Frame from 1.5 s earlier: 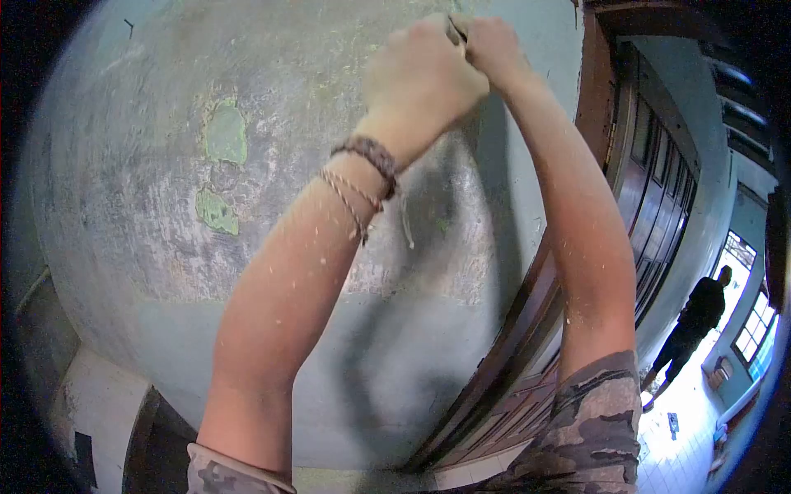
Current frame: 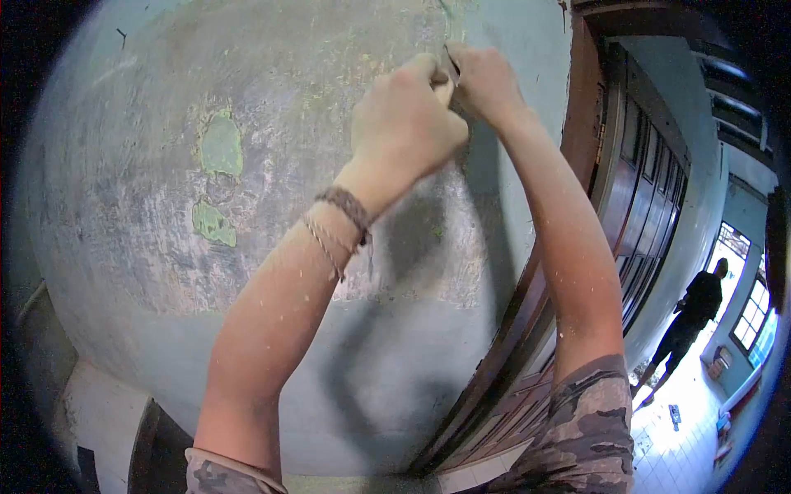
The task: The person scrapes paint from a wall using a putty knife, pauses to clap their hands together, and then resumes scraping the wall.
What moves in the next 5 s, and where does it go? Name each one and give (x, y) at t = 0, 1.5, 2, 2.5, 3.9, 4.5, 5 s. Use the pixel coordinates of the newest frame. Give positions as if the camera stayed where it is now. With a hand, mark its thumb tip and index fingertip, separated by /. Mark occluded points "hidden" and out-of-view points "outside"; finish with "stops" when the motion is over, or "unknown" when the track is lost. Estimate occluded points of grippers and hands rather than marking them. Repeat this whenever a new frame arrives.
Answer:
putty knife with wooden handle: (449, 72) (436, 167) (455, 50) (461, 86) (469, 119) (465, 118) (459, 92)
left hand: (444, 95)/(435, 82) (432, 202)/(427, 180) (459, 74)/(448, 62) (451, 118)/(450, 100) (472, 144)/(462, 135) (471, 147)/(462, 132) (476, 115)/(462, 99)
right hand: (455, 71)/(453, 65) (442, 131)/(441, 115) (456, 55)/(457, 51) (453, 89)/(455, 84) (456, 107)/(459, 102) (458, 104)/(455, 97) (460, 89)/(456, 87)

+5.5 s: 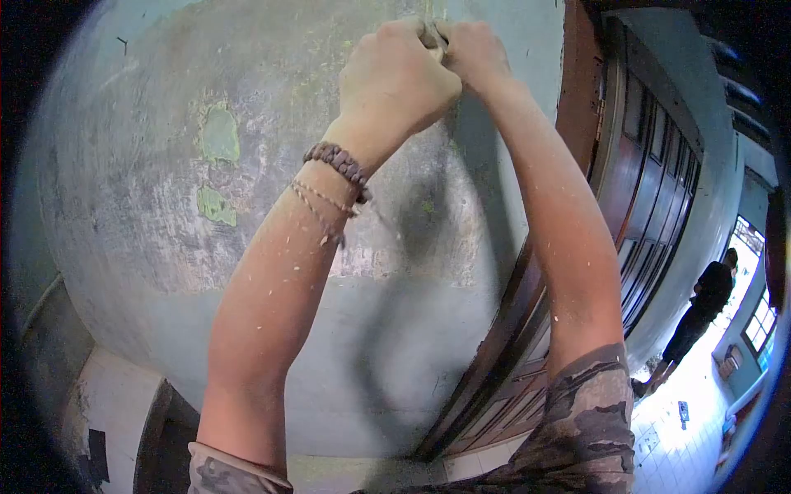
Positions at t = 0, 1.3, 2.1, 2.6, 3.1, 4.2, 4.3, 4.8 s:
putty knife with wooden handle: (435, 40) (436, 28) outside (444, 25) (417, 201) outside hidden hidden
left hand: (431, 63)/(425, 50) (441, 39)/(420, 34) (435, 9)/(424, 7) (435, 41)/(419, 40) (408, 249)/(410, 225) outside unknown
right hand: (443, 51)/(442, 46) (441, 30)/(440, 23) (439, 4)/outside (448, 30)/(447, 21) (430, 181)/(428, 141) outside outside unknown

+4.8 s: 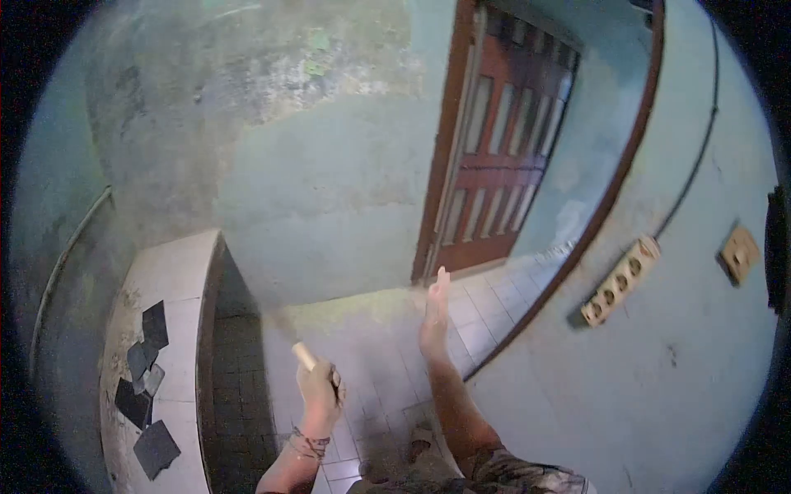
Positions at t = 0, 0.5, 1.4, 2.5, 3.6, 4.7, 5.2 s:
putty knife with wooden handle: (295, 342) (382, 361) (641, 375) (448, 230) (387, 166) (416, 25) (415, 18)
left hand: (355, 378)/(361, 381) (435, 405)/(437, 404) (626, 418)/(625, 417) (394, 245)/(393, 246) (382, 182)/(377, 177) (394, 30)/(393, 14) (392, 29)/(393, 15)
right hand: (417, 294)/(431, 274) (536, 315)/(543, 286) (712, 372)/(719, 319) (505, 180)/(509, 114) (379, 170)/(375, 171) (420, 31)/(420, 28) (416, 26)/(419, 25)

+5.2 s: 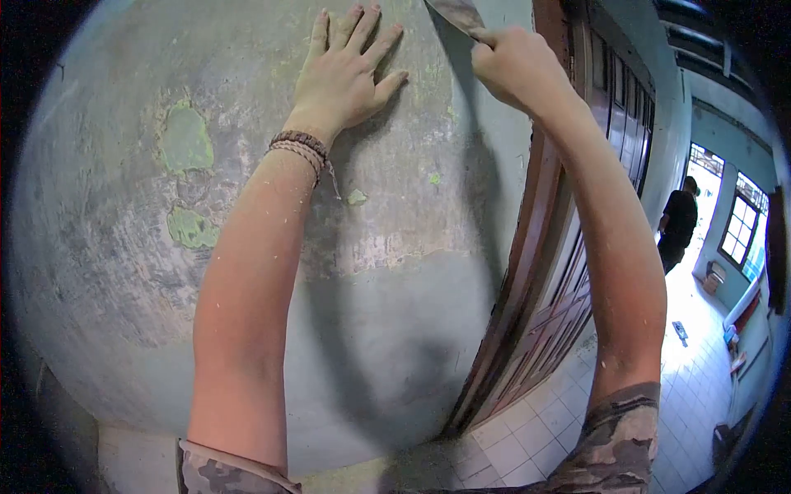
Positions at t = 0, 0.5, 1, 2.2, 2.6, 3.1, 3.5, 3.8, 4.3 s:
putty knife with wooden handle: (476, 31) (484, 38) (466, 0) outside (467, 2) (469, 1) outside stops
right hand: (488, 57)/(485, 55) (497, 59)/(493, 55) (478, 23)/(475, 15) (481, 18)/(488, 16) (485, 12)/(484, 8) (480, 13)/(475, 12) outside outside outside

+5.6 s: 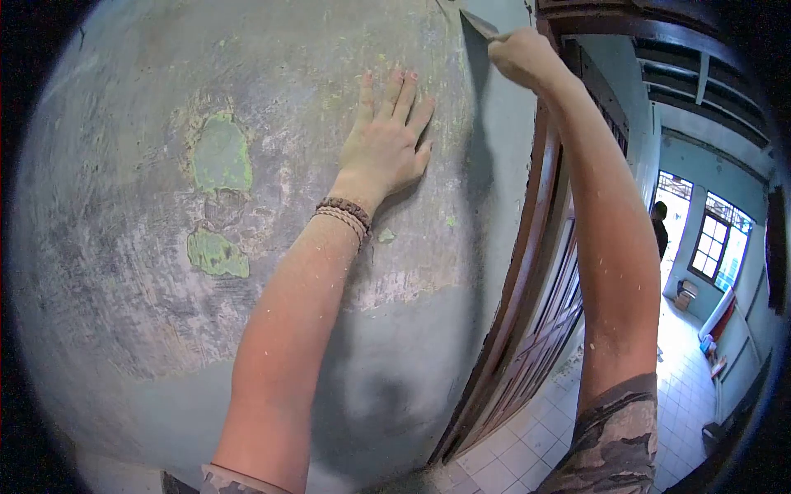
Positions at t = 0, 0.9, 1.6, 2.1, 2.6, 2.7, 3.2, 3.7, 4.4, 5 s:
putty knife with wooden handle: (492, 36) (495, 39) (503, 41) (502, 172) (514, 160) (516, 150) (524, 146) (520, 126) (523, 116) (520, 113)
left hand: (428, 140)/(431, 97) (429, 143)/(431, 100) (432, 142)/(437, 97) (431, 146)/(439, 102) (504, 149)/(514, 120) (506, 142)/(516, 112) (513, 141)/(522, 114) (514, 128)/(522, 100) (514, 122)/(522, 97) (515, 111)/(521, 85)
right hand: (496, 49)/(493, 45) (501, 52)/(502, 53) (511, 56)/(504, 44) (508, 199)/(502, 177) (539, 163)/(520, 149) (543, 152)/(521, 140) (541, 146)/(526, 138) (537, 134)/(532, 133) (539, 121)/(535, 128) (535, 115)/(529, 122)

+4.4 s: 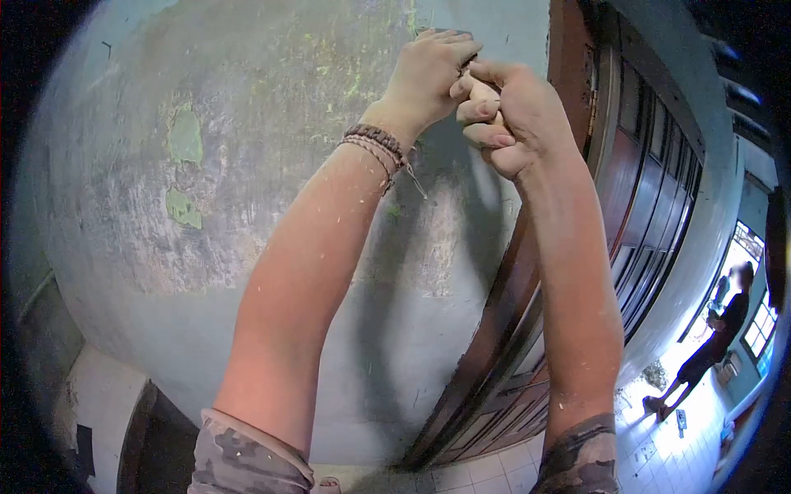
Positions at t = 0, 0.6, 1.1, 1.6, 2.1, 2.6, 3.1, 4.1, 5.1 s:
putty knife with wooden handle: (466, 74) (463, 71) (470, 86) (467, 44) (464, 71) (463, 50) (459, 89) (465, 71) (441, 46)
left hand: (470, 86)/(483, 54) (470, 71)/(480, 38) (471, 82)/(483, 42) (471, 56)/(482, 23) (470, 71)/(478, 34) (465, 64)/(479, 25) (464, 81)/(470, 52) (472, 77)/(480, 34) (455, 50)/(462, 16)
right hand: (475, 75)/(464, 83) (469, 67)/(456, 76) (468, 65)/(456, 79) (468, 36)/(457, 46) (464, 53)/(453, 68) (462, 36)/(451, 50) (458, 68)/(448, 80) (470, 55)/(461, 69) (442, 40)/(431, 53)

